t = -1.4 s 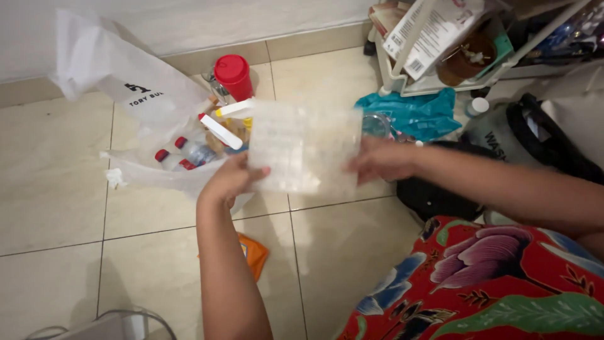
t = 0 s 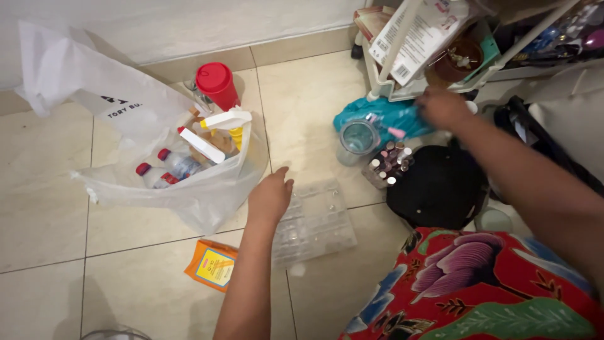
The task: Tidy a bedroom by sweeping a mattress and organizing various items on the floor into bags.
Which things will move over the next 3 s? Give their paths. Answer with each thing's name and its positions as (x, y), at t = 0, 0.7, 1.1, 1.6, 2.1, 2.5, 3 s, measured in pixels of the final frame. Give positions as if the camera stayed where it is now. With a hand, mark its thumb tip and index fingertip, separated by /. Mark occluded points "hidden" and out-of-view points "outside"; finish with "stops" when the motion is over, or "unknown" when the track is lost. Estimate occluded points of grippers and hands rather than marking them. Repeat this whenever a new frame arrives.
clear plastic tumbler: (357, 142) (357, 142) (357, 142) (345, 123) (327, 124) stops
small pink clip: (388, 127) (388, 127) (407, 100) (429, 168) (418, 176) (444, 157) hidden
clear holder of lipsticks: (390, 164) (390, 164) (390, 164) (390, 164) (390, 164) (400, 158) (401, 154)
left hand: (291, 182)/(285, 169) (307, 167)/(303, 148) (376, 163)/(351, 118) (357, 134)/(340, 99) (413, 197)/(387, 160) (426, 179)/(391, 141) (435, 162)/(415, 139)
right hand: (421, 114)/(420, 109) (398, 100)/(402, 101) (416, 98)/(412, 96) (431, 172)/(419, 167) (412, 179)/(410, 177) (430, 158)/(432, 158) (432, 164)/(425, 167)

